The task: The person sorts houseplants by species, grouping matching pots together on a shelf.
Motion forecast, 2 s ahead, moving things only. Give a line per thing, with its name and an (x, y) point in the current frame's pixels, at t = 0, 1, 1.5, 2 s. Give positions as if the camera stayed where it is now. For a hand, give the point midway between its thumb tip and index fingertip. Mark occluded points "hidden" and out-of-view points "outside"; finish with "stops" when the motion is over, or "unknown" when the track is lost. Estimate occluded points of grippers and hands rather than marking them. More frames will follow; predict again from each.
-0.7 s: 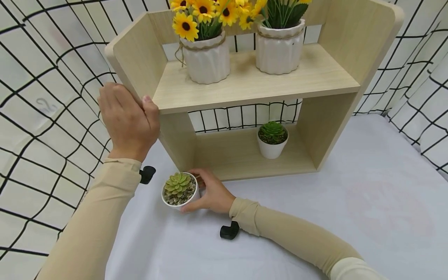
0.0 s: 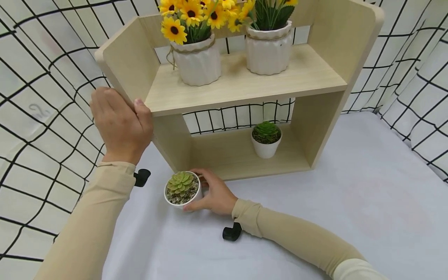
pale green succulent in white pot: (183, 190) (204, 170) (209, 154) hidden
right hand: (179, 189) (201, 168) (205, 154) unknown

